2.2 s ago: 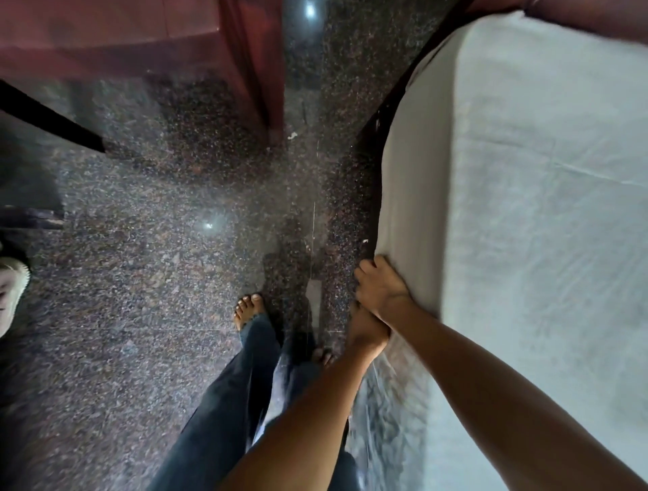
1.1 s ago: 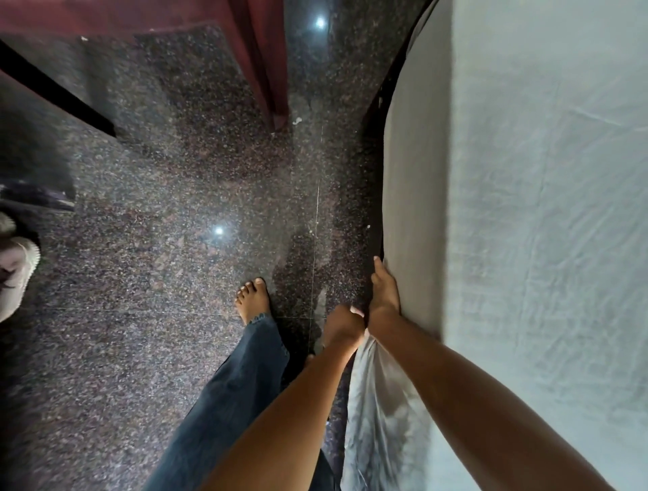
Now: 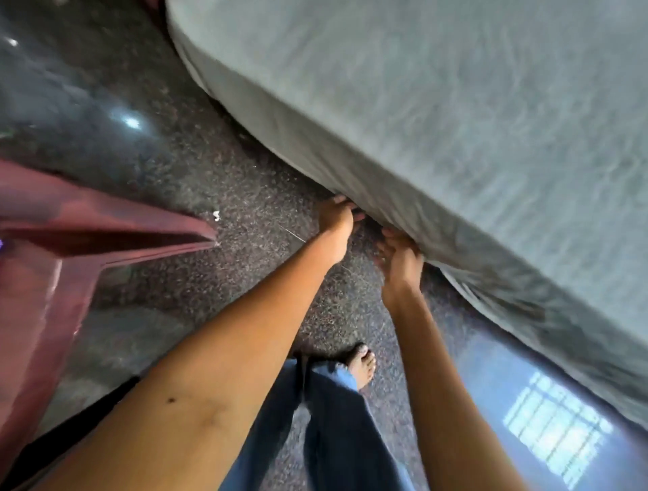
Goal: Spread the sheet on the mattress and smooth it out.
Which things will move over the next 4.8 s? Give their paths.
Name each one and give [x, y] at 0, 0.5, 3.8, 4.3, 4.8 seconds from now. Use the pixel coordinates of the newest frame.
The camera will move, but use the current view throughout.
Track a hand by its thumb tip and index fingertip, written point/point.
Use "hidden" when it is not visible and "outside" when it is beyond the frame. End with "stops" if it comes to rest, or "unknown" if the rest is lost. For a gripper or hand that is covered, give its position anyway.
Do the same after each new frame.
light grey striped bed sheet: [476, 142] [509, 190] hidden hidden outside
left hand: [345, 208]/[360, 196] [430, 269]/[434, 257] unknown
right hand: [387, 242]/[381, 231] [513, 310]/[503, 287] unknown

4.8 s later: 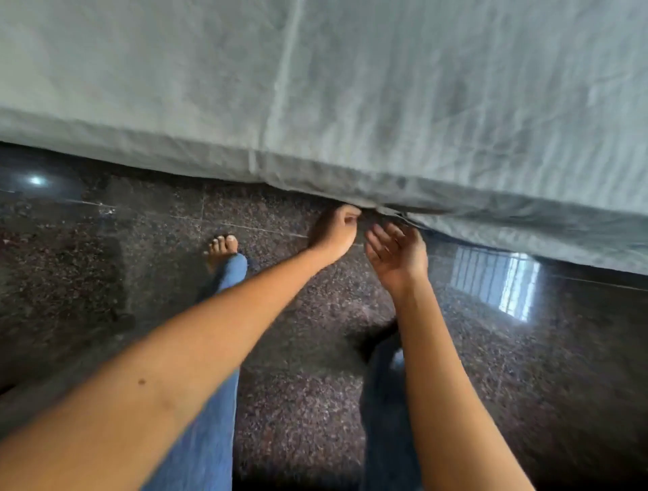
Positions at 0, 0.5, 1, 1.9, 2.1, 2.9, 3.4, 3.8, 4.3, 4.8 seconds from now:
light grey striped bed sheet: [344, 106] [458, 147] [437, 157] [435, 166] [425, 161] [415, 167] [431, 177] [429, 174] [454, 174] [518, 191]
left hand: [350, 224]/[359, 218] [400, 244]/[406, 217] [401, 233]/[410, 199] [384, 237]/[403, 215] [356, 237]/[361, 206] [351, 226]/[358, 187] [382, 239]/[393, 212] [382, 229]/[387, 198] [435, 260]/[449, 238] [477, 253]/[491, 221]
right hand: [398, 228]/[382, 230] [451, 242]/[449, 219] [429, 240]/[457, 205] [417, 237]/[428, 199] [409, 230]/[427, 195] [417, 231]/[430, 197] [420, 245]/[419, 209] [410, 228]/[416, 194] [482, 271]/[506, 244] [511, 250]/[525, 227]

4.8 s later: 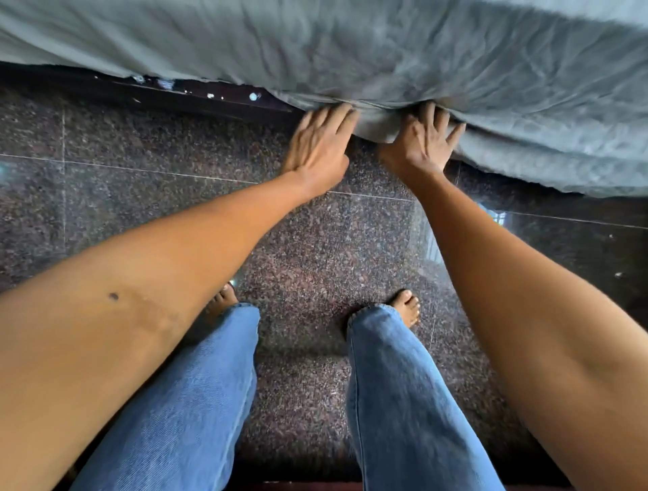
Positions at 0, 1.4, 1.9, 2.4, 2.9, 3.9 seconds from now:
light grey striped bed sheet: [375, 56] [359, 53] [440, 74] [453, 69] [448, 71] [503, 82]
left hand: [338, 149]/[351, 105] [335, 115]/[349, 94] [420, 151]/[435, 108] [425, 151]/[441, 113] [440, 141]/[446, 102] [494, 164]/[526, 129]
right hand: [386, 146]/[405, 118] [397, 150]/[402, 109] [477, 170]/[474, 136] [485, 144]/[482, 121] [450, 151]/[479, 112] [511, 181]/[531, 134]

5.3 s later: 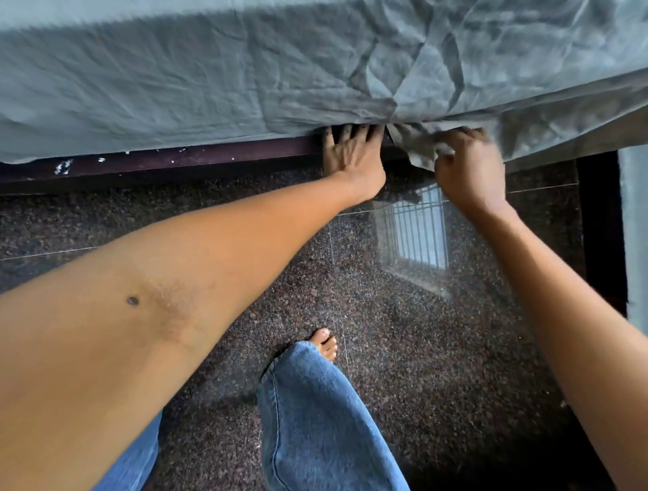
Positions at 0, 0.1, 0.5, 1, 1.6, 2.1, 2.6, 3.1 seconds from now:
light grey striped bed sheet: [314, 66] [316, 68] [334, 60] [368, 39] outside outside outside outside
left hand: [365, 164]/[378, 110] [379, 165]/[395, 110] [418, 147]/[444, 101] [425, 142]/[432, 102] [458, 136]/[495, 91] [516, 144]/[558, 118] outside outside
right hand: [448, 158]/[438, 131] [435, 166]/[431, 133] [434, 135]/[441, 98] [473, 141]/[471, 124] [488, 122]/[499, 98] [553, 148]/[574, 119] outside outside

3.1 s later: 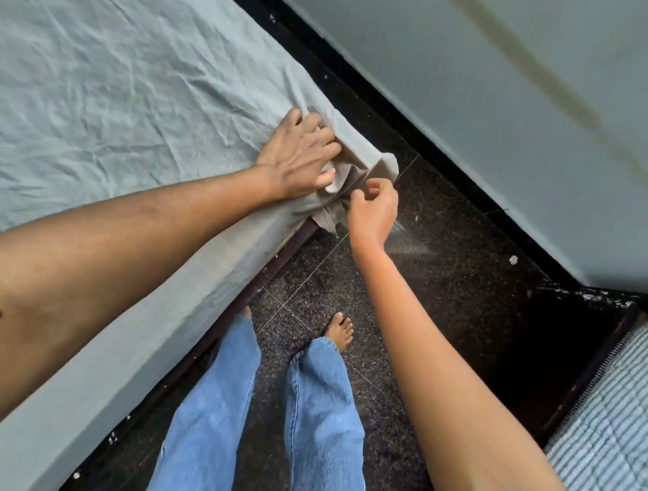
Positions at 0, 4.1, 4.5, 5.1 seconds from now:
light grey striped bed sheet: [137, 142] hidden [208, 139] [26, 88]

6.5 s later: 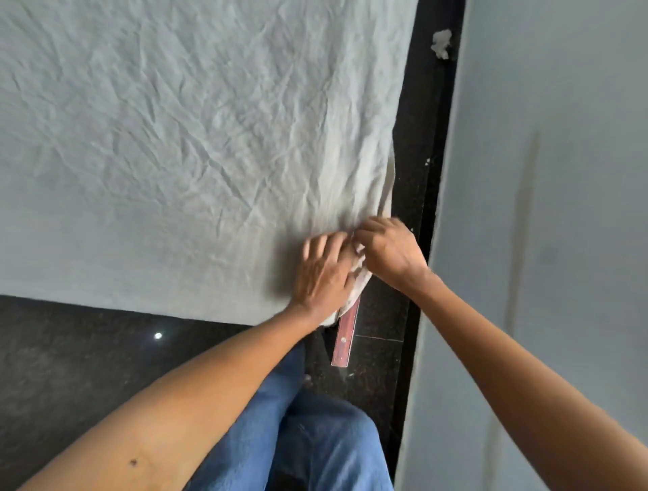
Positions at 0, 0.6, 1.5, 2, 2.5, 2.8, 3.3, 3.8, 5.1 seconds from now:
light grey striped bed sheet: [197, 152] [211, 111] [210, 121] [204, 133] [216, 117] [203, 96] [218, 57] [216, 65] [218, 10]
left hand: [352, 269]/[351, 252] [369, 299]/[361, 275] [374, 295]/[354, 275] [382, 284]/[344, 269] [376, 224]/[374, 220] [376, 190]/[372, 185] [384, 161]/[382, 178] [390, 134]/[367, 113] [405, 17]/[401, 21]
right hand: [368, 246]/[361, 245] [365, 236]/[351, 224] [362, 243]/[354, 234] [376, 231]/[362, 230] [388, 188]/[368, 182] [372, 189]/[372, 187] [396, 130]/[378, 127] [397, 109]/[380, 122] [407, 19]/[398, 35]

